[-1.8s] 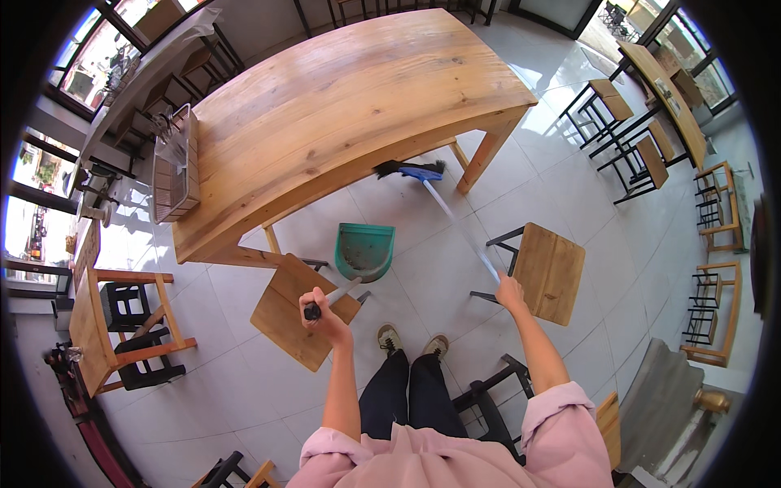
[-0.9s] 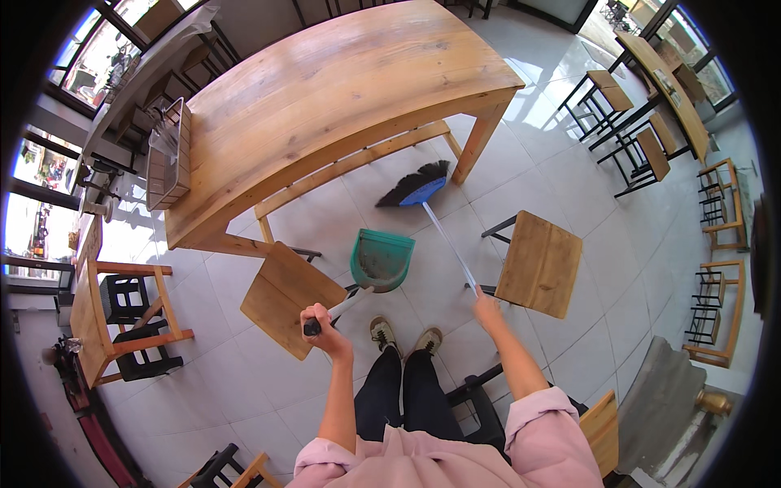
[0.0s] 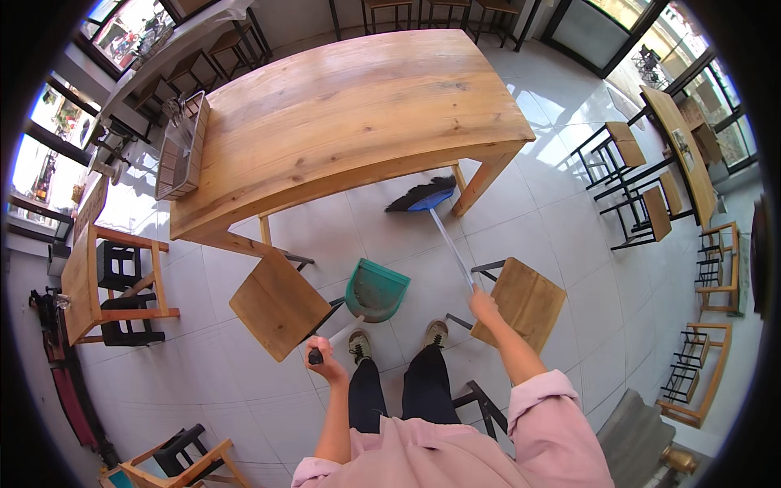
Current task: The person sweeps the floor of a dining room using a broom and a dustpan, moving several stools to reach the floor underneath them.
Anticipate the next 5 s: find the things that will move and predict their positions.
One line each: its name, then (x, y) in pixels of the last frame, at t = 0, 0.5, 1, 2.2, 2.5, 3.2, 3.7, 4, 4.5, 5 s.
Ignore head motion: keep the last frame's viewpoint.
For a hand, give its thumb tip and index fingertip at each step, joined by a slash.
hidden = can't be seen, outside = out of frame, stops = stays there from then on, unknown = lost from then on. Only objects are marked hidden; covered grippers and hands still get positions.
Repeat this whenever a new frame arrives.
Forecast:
blue broom with black bristles: (445, 237) (446, 256) (332, 234) (413, 255) (434, 268) (449, 276) (443, 219) (431, 251) (424, 294) (433, 296)
green long-handled dustpan: (375, 295) (378, 308) (366, 297) (373, 309) (372, 313) (380, 307) (384, 285) (366, 270) (352, 283) (368, 290)
left hand: (320, 340)/(323, 352) (334, 367)/(341, 374) (340, 372)/(349, 381) (339, 369)/(345, 378) (335, 367)/(342, 375) (334, 359)/(340, 370) (329, 312)/(332, 325) (313, 297)/(311, 309) (303, 284)/(302, 298) (304, 294)/(303, 306)
right hand: (475, 295)/(476, 286) (506, 313)/(501, 299) (386, 258)/(376, 247) (474, 295)/(468, 283) (501, 309)/(494, 301) (496, 328)/(495, 316) (480, 278)/(480, 267) (453, 313)/(455, 303) (439, 367)/(440, 357) (441, 361)/(446, 351)

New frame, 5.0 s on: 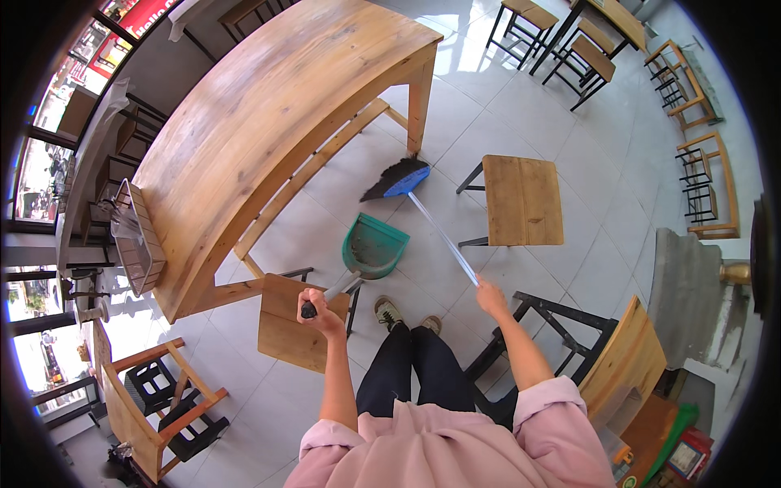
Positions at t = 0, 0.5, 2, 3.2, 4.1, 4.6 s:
blue broom with black bristles: (438, 229) (466, 282) (386, 271) (432, 320) (431, 327) (404, 412)
green long-handled dustpan: (372, 251) (384, 272) (283, 260) (349, 266) (354, 302) (361, 391)
left hand: (314, 290)/(321, 303) (295, 307)/(308, 322) (257, 292)/(264, 301) (280, 288)/(287, 298) (282, 312)/(288, 321) (290, 382)/(297, 386)
right hand: (480, 286)/(479, 274) (502, 341)/(502, 329) (425, 341)/(427, 325) (437, 390)/(444, 378) (427, 394)/(436, 382) (394, 467)/(400, 459)

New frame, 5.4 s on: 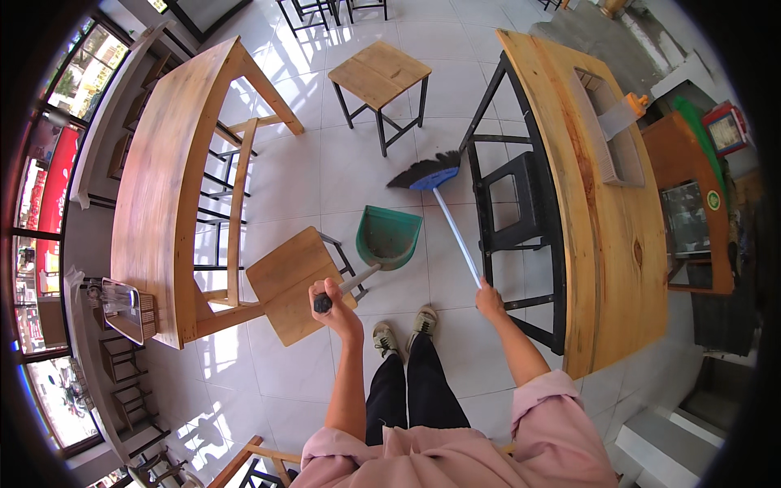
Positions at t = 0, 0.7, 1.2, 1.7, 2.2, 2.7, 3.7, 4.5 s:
blue broom with black bristles: (454, 229) (413, 236) (432, 270) (462, 254) (470, 214) (452, 326) (496, 246) (448, 330)
green long-handled dustpan: (387, 242) (385, 306) (391, 313) (410, 334) (396, 309) (391, 309) (390, 325) (389, 335)
left hand: (326, 281)/(332, 295) (365, 327)/(368, 339) (378, 340)/(381, 351) (385, 351)/(387, 363) (380, 318)/(383, 332) (394, 319)/(392, 332) (393, 338)/(390, 350) (398, 348)/(395, 359)
right hand: (477, 291)/(481, 277) (455, 293)/(455, 278) (490, 310)/(482, 293) (525, 297)/(520, 283) (501, 255)/(501, 250) (485, 373)/(486, 359) (545, 295)/(547, 283) (509, 367)/(509, 354)

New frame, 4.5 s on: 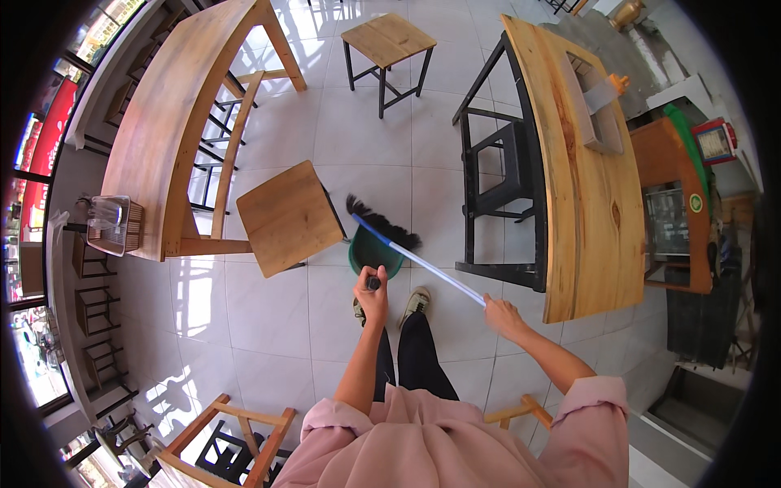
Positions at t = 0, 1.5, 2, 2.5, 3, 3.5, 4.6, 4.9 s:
blue broom with black bristles: (430, 267) (463, 234) (448, 255) (476, 265) (458, 285) (463, 307) (474, 231) (456, 193)
green long-handled dustpan: (375, 254) (379, 259) (375, 265) (375, 276) (374, 279) (374, 283) (370, 294) (378, 288)
left hand: (383, 267)/(378, 281) (378, 272)/(379, 285) (378, 273)/(377, 286) (359, 281)/(353, 291) (360, 287)/(351, 295) (357, 286)/(349, 294) (356, 300)/(356, 313) (370, 298)/(372, 311)
right hand: (489, 309)/(489, 297) (513, 245)/(500, 230) (485, 275)/(477, 258) (518, 302)/(516, 286) (483, 316)/(485, 310) (500, 354)/(502, 341) (511, 254)/(509, 245) (485, 198)/(488, 197)

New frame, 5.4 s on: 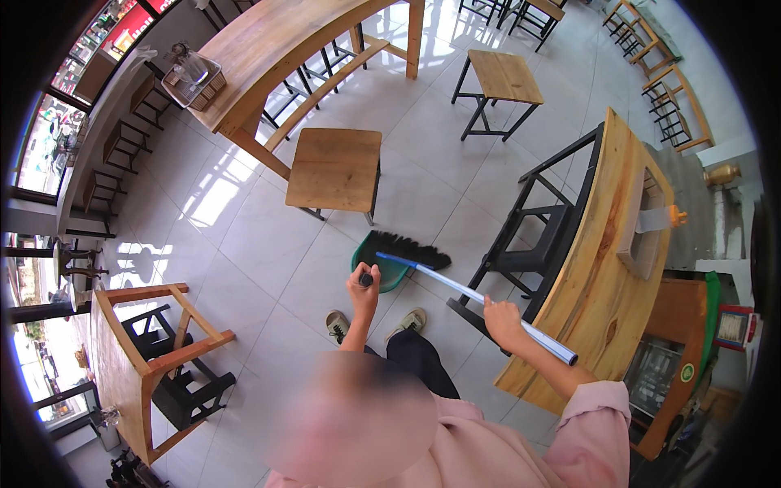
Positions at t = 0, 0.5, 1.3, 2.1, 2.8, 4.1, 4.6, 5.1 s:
blue broom with black bristles: (458, 287) (466, 249) (482, 277) (530, 223) (534, 221) (539, 204) (545, 203) (547, 205)
green long-handled dustpan: (382, 268) (383, 262) (389, 269) (424, 221) (435, 235) (441, 243) stops
left hand: (375, 266)/(370, 279) (373, 265)/(368, 277) (375, 269)/(369, 281) (499, 238)/(500, 223) (532, 239)/(531, 226) (536, 271)/(538, 242) (521, 229)/(517, 213) (566, 184)/(575, 168)
right hand: (493, 311)/(488, 296) (497, 270)/(498, 266) (520, 311)/(521, 310) (573, 236)/(573, 236) (584, 211)/(584, 213) (582, 201)/(584, 193) (593, 190)/(594, 190) (607, 205)/(606, 210)

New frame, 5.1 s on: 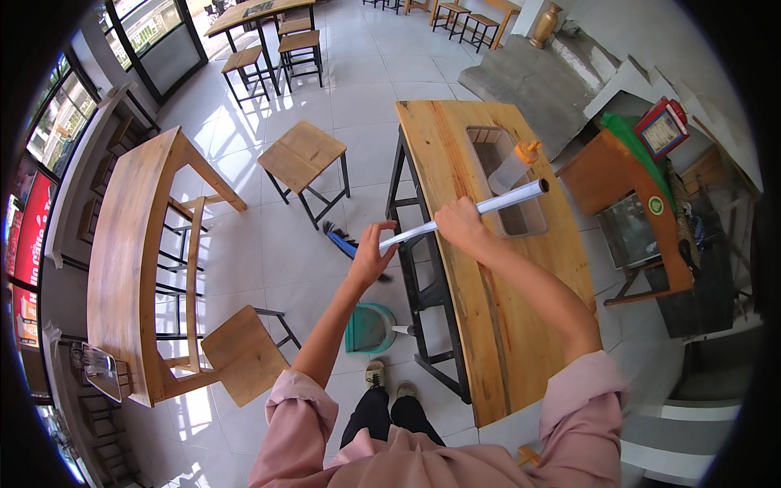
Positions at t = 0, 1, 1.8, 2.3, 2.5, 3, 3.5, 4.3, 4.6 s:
blue broom with black bristles: (415, 233) (414, 276) (403, 271) (413, 268) stops
wooden stool with black metal legs: (244, 355) (244, 355) (244, 355) (244, 355) (244, 355) (246, 354) (236, 352) (206, 339) (204, 331)
left hand: (396, 246)/(392, 225) (429, 277)/(434, 263) (342, 391)/(337, 382) (336, 481)/(334, 477) (329, 474)/(327, 471) (236, 390)/(234, 390) (228, 382)/(238, 387) (203, 368)/(211, 371) (207, 364)/(210, 374)
right hand: (448, 223)/(451, 227) (465, 274)/(468, 275) (463, 273)/(458, 255) (386, 403)/(386, 398) (415, 393)/(416, 391) (276, 337)/(286, 336) (257, 323)/(265, 326) (195, 303)/(206, 302) (197, 295)/(203, 291)

